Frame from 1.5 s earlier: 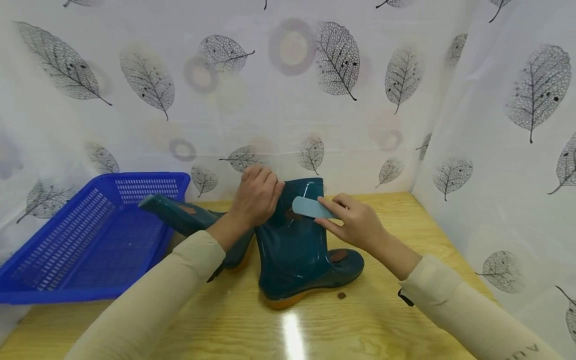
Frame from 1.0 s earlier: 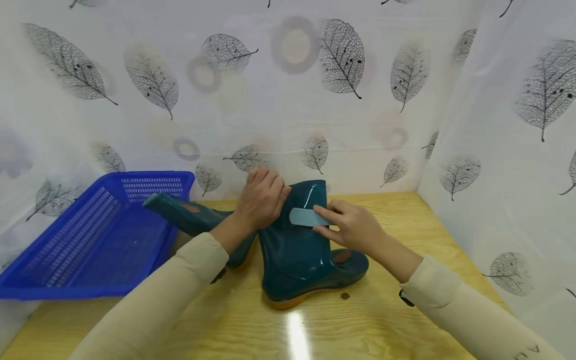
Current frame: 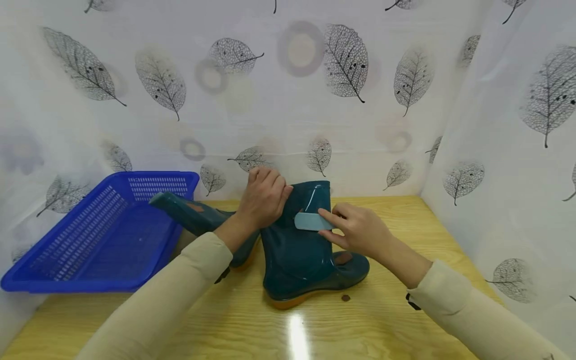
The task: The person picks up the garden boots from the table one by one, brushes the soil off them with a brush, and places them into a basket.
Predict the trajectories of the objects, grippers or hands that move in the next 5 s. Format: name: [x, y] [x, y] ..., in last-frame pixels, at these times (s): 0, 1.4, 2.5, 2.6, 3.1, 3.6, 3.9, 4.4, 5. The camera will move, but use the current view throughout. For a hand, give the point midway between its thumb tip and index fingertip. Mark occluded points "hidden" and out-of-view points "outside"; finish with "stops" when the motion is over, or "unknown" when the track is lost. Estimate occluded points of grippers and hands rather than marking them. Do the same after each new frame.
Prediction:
light blue brush: [314, 222] [308, 208] [303, 213] [302, 211] [325, 220] [304, 219] [322, 220] [328, 212] [305, 244]
small brown soil lump: hidden hidden hidden hidden [301, 218] [304, 219] [305, 220] [308, 221] [299, 233]
right hand: [319, 226] [313, 214] [307, 218] [307, 217] [327, 225] [310, 223] [325, 224] [331, 218] [310, 247]

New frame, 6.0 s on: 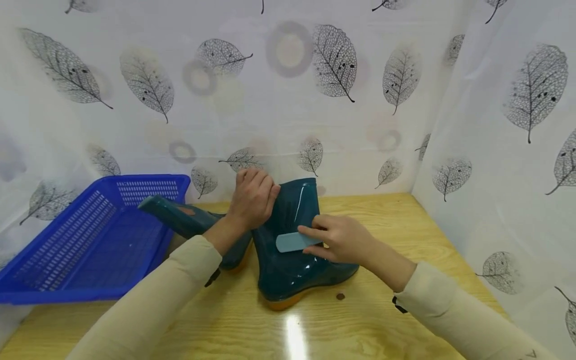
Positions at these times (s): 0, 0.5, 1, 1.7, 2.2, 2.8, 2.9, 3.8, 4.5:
light blue brush: [296, 241] [303, 228] [287, 239] [304, 244] [296, 259] [300, 249] [305, 250] [301, 238] [346, 211]
small brown soil lump: hidden hidden hidden [286, 233] [279, 241] [285, 240] [290, 242] [251, 300] [251, 300]
right hand: [301, 245] [306, 233] [292, 244] [310, 247] [300, 259] [305, 251] [309, 252] [307, 242] [351, 216]

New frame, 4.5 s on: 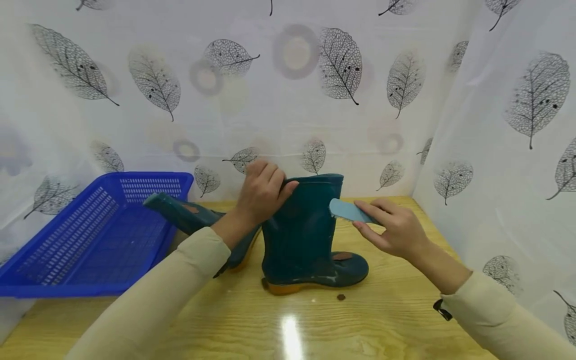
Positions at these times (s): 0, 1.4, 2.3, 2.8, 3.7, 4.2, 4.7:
dark green rubber boot: [304, 243] [318, 244] [309, 251] [302, 262] [303, 284] [306, 292] [300, 292]
light blue brush: [350, 212] [373, 218] [363, 218] [365, 223] [363, 235] [314, 240] [318, 225]
left hand: [288, 184] [291, 212] [276, 234] [267, 251] [270, 317] [270, 328] [270, 325]
right hand: [355, 217] [378, 223] [367, 223] [369, 228] [367, 240] [319, 241] [321, 227]

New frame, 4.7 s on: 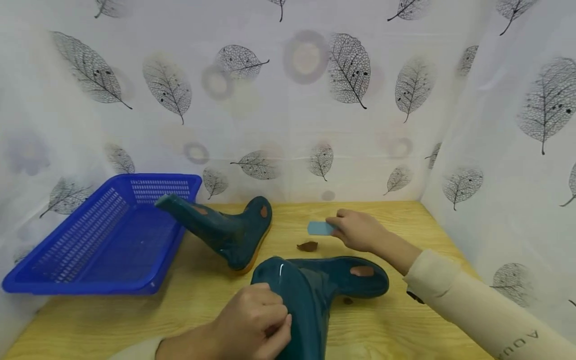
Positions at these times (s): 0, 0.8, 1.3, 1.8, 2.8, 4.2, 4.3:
dark green rubber boot: [308, 294] [311, 288] [310, 285] [311, 287] [313, 285] [320, 269] [318, 269]
light blue brush: [325, 228] [393, 260] [374, 261] [358, 253] [362, 241] [385, 242] [386, 243]
oblong brown soil piece: [362, 271] [362, 271] [347, 261] [336, 260] [337, 252] stops
left hand: [278, 326] [281, 316] [281, 307] [281, 309] [290, 335] [295, 271] [294, 270]
right hand: [328, 230] [400, 262] [380, 263] [364, 255] [367, 244] [392, 249] [392, 250]

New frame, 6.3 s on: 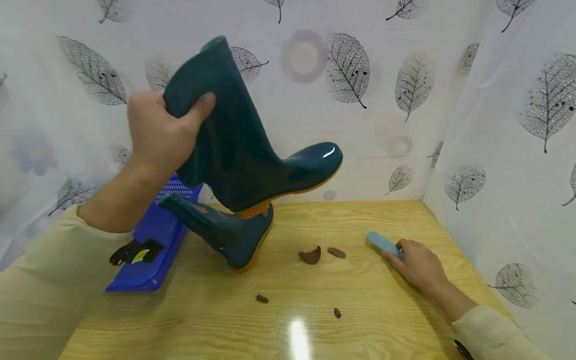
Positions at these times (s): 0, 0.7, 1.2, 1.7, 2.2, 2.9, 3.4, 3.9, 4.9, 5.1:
dark green rubber boot: [241, 145] [133, 113] [74, 133] [95, 216] [96, 210] [90, 216] [88, 227] [93, 231] [78, 218] [78, 218]
left hand: [202, 111] [33, 33] outside [55, 165] [52, 166] [43, 173] [31, 176] [66, 172] [154, 203] [166, 205]

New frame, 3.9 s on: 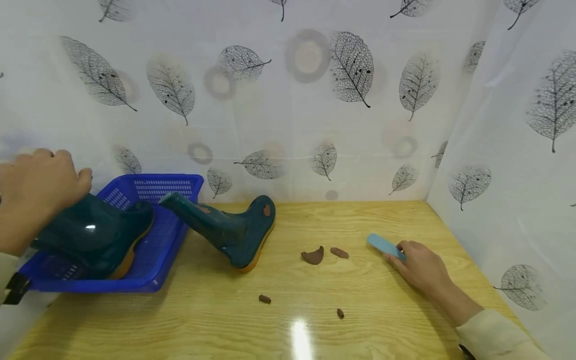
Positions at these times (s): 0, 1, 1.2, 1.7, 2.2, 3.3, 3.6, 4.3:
dark green rubber boot: [94, 232] [78, 220] stops
dark green rubber boot: [230, 230] [230, 230] [230, 230] [232, 229] [233, 229] [224, 225] [223, 242] [232, 261]
light blue brush: [385, 246] [388, 245] [387, 245] [341, 256] [279, 286] [342, 269] [342, 265] [339, 260]
left hand: [67, 173] [155, 204] [167, 206] [178, 200] [179, 199] [199, 186] [204, 197] [210, 208]
right hand: [393, 254] [394, 253] [394, 253] [347, 264] [291, 288] [351, 276] [351, 272] [347, 267]

